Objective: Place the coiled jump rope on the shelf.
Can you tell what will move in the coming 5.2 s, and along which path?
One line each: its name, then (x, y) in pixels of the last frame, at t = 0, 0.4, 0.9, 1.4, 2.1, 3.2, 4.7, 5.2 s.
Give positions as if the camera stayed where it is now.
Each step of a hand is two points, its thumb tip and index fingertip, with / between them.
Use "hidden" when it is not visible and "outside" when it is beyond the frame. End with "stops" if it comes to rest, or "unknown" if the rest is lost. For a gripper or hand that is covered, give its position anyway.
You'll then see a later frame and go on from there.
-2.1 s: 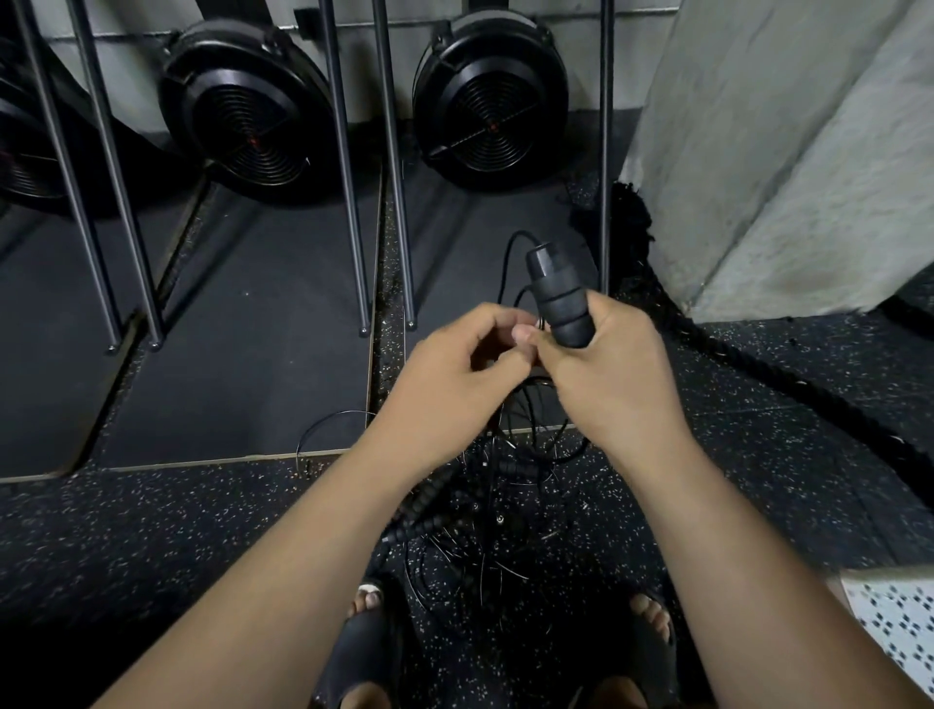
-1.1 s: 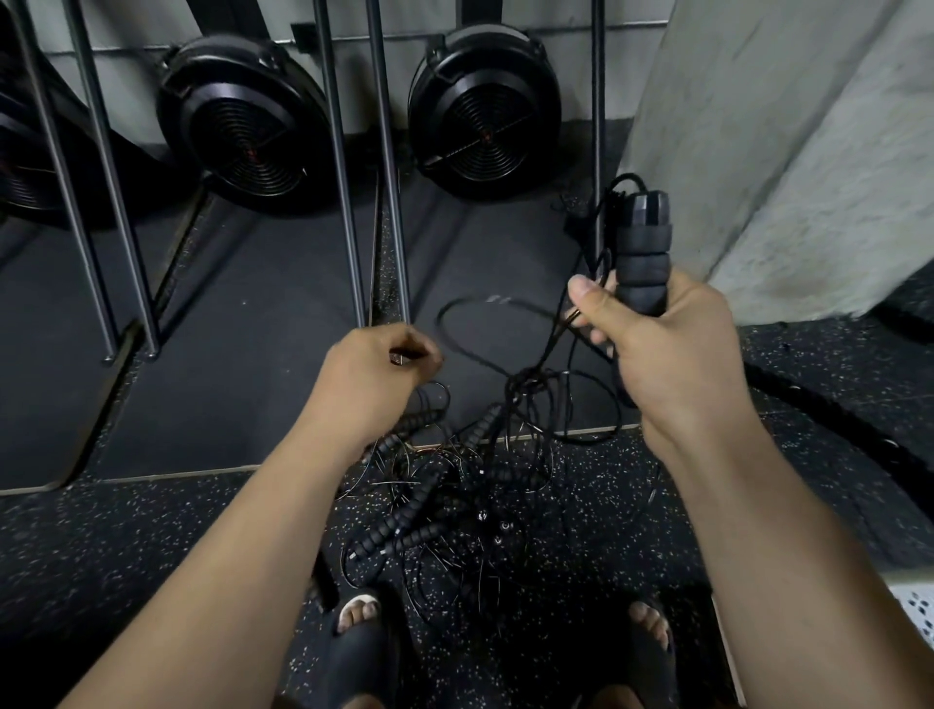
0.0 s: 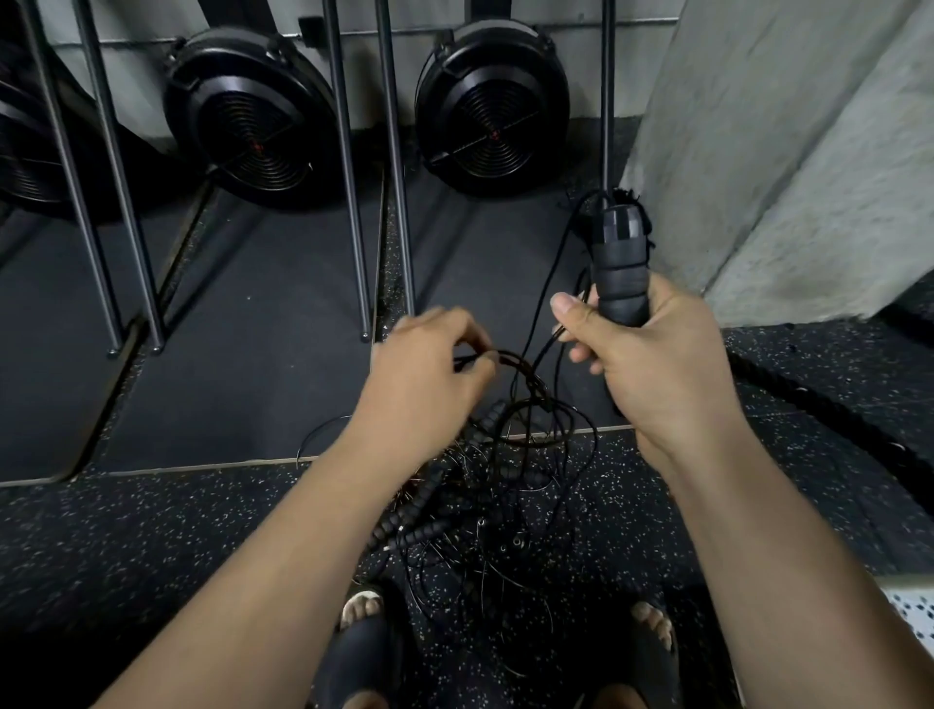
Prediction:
black jump rope with foam handles: (601, 304) (586, 305) (644, 298) (579, 314) (686, 302) (677, 304) (583, 333) (546, 336)
left hand: (502, 352)/(490, 356) (504, 370)/(507, 354) (546, 373)/(530, 371) (549, 357)/(529, 356) (518, 394)/(506, 398) (532, 400)/(524, 416) (531, 378)/(514, 405) (513, 371)/(515, 403)
right hand: (561, 297)/(583, 304) (542, 306)/(564, 314) (597, 258)/(618, 269) (538, 318)/(551, 328) (664, 226)/(668, 253) (645, 236)/(656, 259) (529, 318)/(533, 315) (517, 351)/(523, 353)

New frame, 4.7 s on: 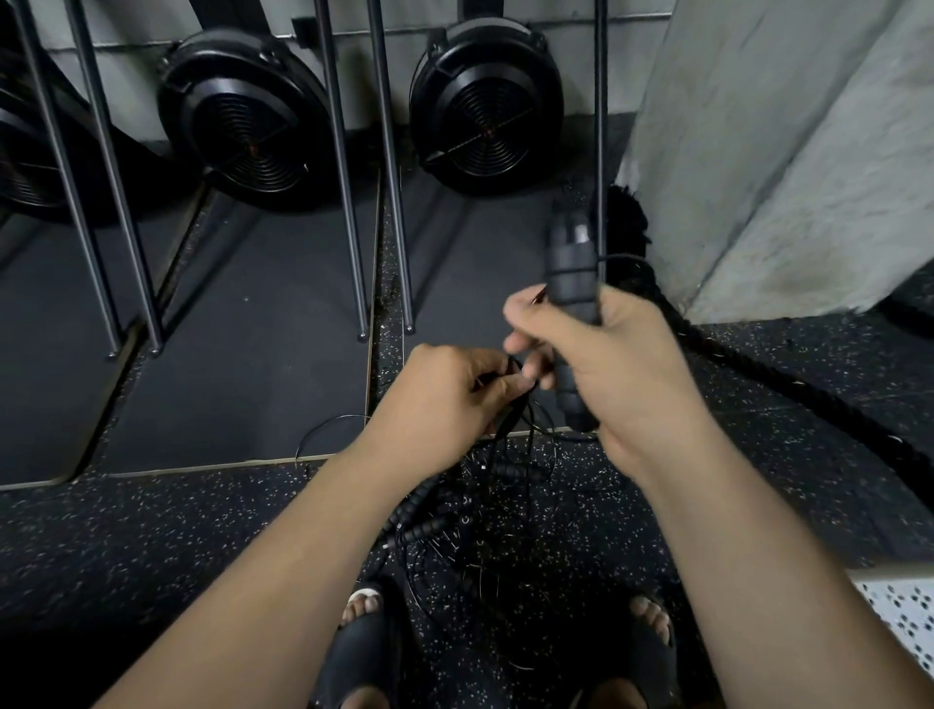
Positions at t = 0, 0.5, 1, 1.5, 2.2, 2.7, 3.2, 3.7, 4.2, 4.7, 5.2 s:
black jump rope with foam handles: (569, 329) (532, 332) (655, 295) (537, 325) (625, 309) (533, 331) (544, 317) (672, 274) (583, 319) (533, 325) (625, 313)
left hand: (520, 375)/(503, 401) (502, 368)/(502, 400) (523, 386)/(514, 401) (497, 365)/(509, 383) (519, 381)/(513, 393) (502, 366)/(507, 391) (509, 358)/(508, 388) (508, 411)/(505, 423) (524, 378)/(507, 411) (498, 371)/(496, 398) (514, 374)/(507, 400)
right hand: (515, 315)/(519, 312) (504, 348)/(510, 350) (617, 232)/(620, 244) (501, 335)/(511, 338) (574, 256)/(582, 262) (502, 348)/(512, 351) (506, 327)/(514, 330) (645, 170)/(650, 185) (533, 291)/(533, 282) (505, 337)/(506, 341) (596, 241)/(595, 246)

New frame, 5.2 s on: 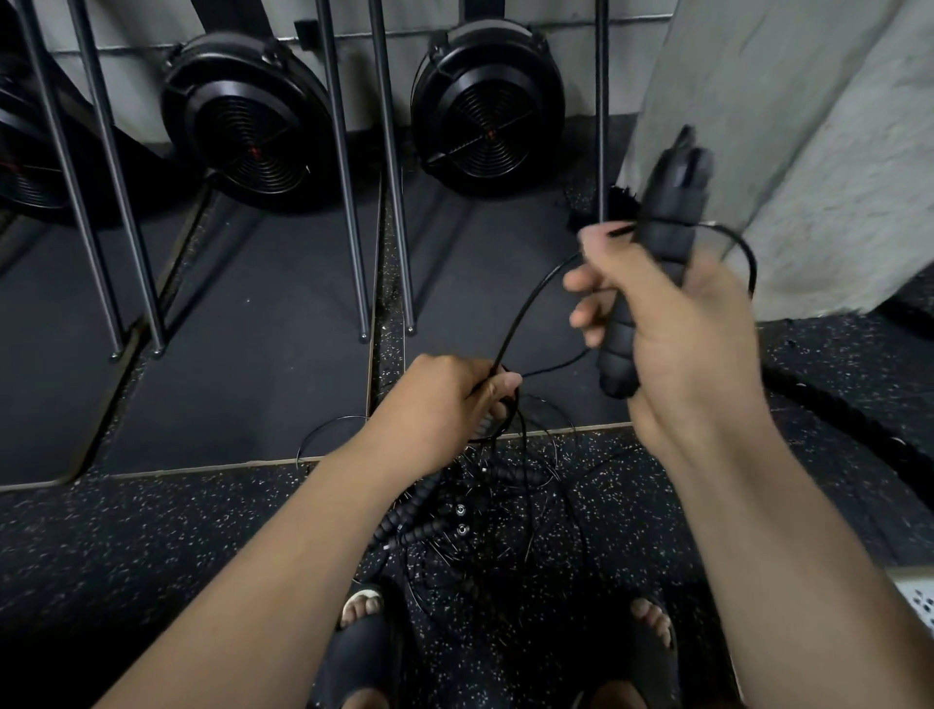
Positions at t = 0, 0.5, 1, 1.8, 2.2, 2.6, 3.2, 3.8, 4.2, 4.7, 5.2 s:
black jump rope with foam handles: (625, 314) (525, 332) (638, 307) (567, 305) (587, 317) (536, 330) (537, 315) (495, 332) (498, 325) (505, 327) (492, 321)
left hand: (514, 375)/(506, 401) (497, 368)/(490, 402) (503, 372)/(502, 395) (499, 379)/(506, 376) (510, 381)/(485, 380) (528, 382)/(497, 359) (504, 319)/(466, 343) (473, 298)/(496, 317) (476, 292)/(504, 300) (487, 297)/(519, 298) (469, 284)/(494, 293)
right hand: (595, 243)/(594, 248) (496, 348)/(502, 355) (600, 234)/(607, 241) (532, 312)/(531, 311) (558, 272)/(562, 274) (513, 318)/(515, 322) (545, 285)/(552, 294) (517, 323)/(496, 304) (522, 316)/(503, 295) (524, 302)/(517, 276) (463, 330)/(497, 263)

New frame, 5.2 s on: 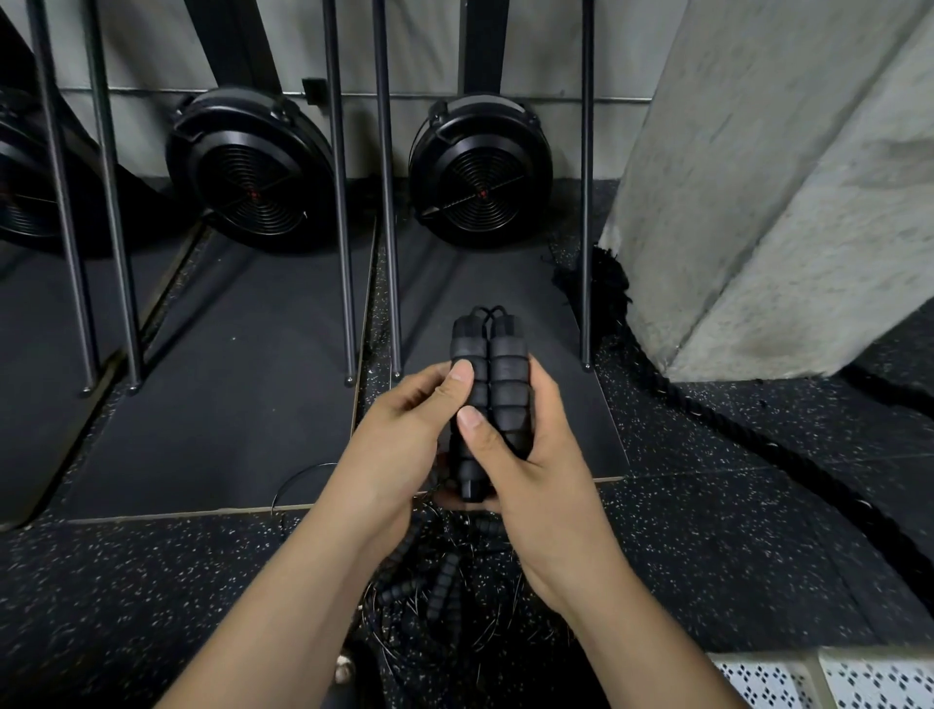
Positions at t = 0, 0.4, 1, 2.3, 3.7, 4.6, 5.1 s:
black jump rope with foam handles: (490, 402) (454, 424) (504, 381) (472, 550) (465, 509) (490, 501) (488, 422)
left hand: (470, 366)/(492, 372) (359, 314)/(404, 338) (469, 383)/(469, 446) (477, 404)/(424, 452) (479, 383)/(447, 440) (501, 434)/(465, 477) (451, 418)/(420, 444)
right hand: (463, 412)/(497, 347) (452, 434)/(431, 382) (495, 395)/(502, 316) (486, 582)/(447, 506) (515, 535)/(473, 461) (529, 549)/(507, 485) (533, 509)/(516, 408)

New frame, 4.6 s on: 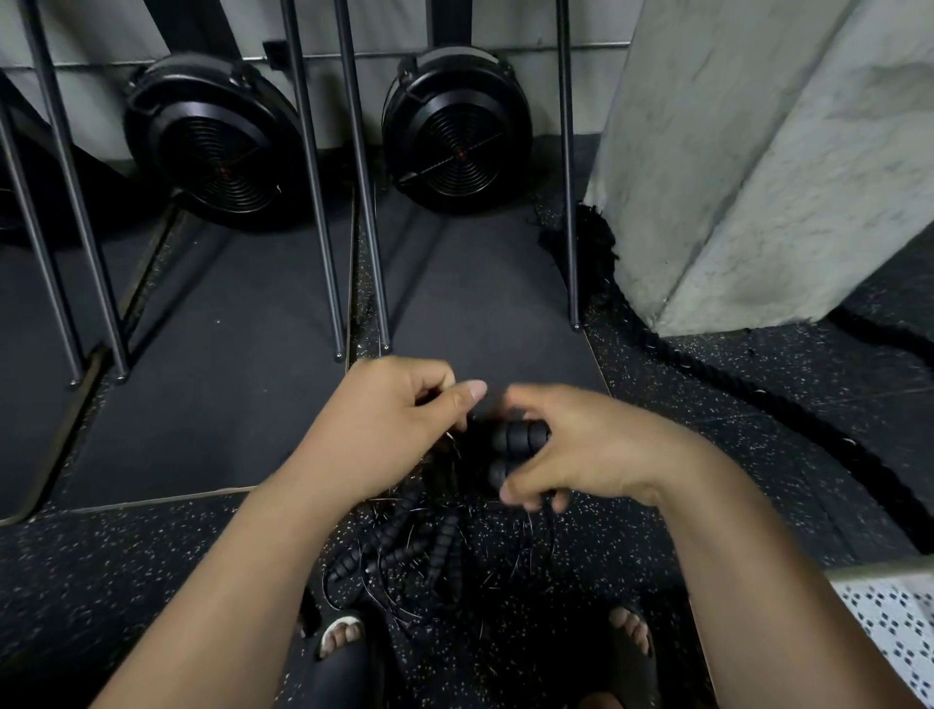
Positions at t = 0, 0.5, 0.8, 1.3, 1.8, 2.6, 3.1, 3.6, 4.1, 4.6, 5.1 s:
black jump rope with foam handles: (470, 453) (460, 373) (512, 299) (475, 400) (439, 476) (524, 334) (458, 437) (463, 384) (535, 309) (464, 393) (420, 467)
left hand: (476, 387)/(443, 431) (428, 375)/(396, 401) (470, 351)/(467, 413) (487, 409)/(442, 428) (464, 341)/(434, 407) (492, 400)/(456, 429) (458, 373)/(436, 385) (410, 390)/(422, 396) (494, 402)/(475, 432) (474, 404)/(456, 406) (444, 396)/(420, 406)
right hand: (511, 496)/(487, 437) (502, 450)/(483, 355) (515, 338)/(537, 290) (501, 450)/(508, 392) (500, 515)/(464, 430) (521, 376)/(562, 329) (489, 443)/(495, 418) (515, 406)/(493, 369) (544, 334)/(569, 300) (485, 419)/(480, 381) (475, 458)/(463, 422)

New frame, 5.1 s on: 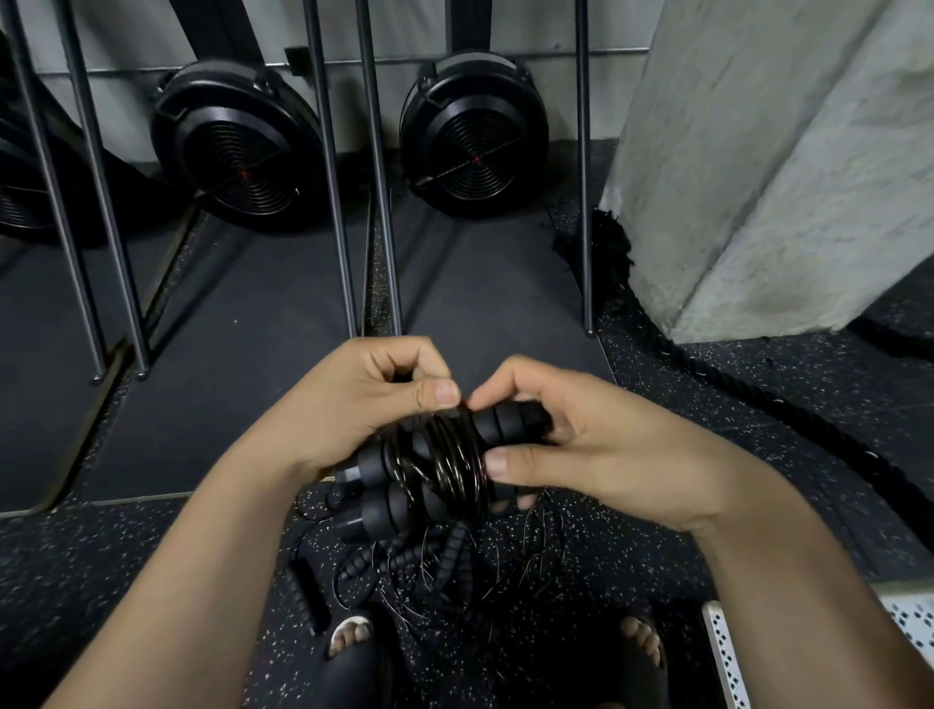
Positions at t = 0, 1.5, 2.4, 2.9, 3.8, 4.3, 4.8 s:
black jump rope with foam handles: (438, 468) (560, 308) (498, 318) (480, 322) (447, 342) (430, 353) (435, 373)
left hand: (463, 398)/(439, 408) (493, 372)/(510, 399) (439, 367)/(470, 356) (421, 315)/(446, 314) (409, 273)/(443, 307) (379, 260)/(410, 309) (395, 287)/(410, 325)
right hand: (493, 460)/(482, 425) (519, 350)/(543, 312) (473, 377)/(501, 324) (470, 377)/(483, 330) (469, 372)/(475, 372) (476, 370)/(454, 384) (454, 396)/(465, 413)

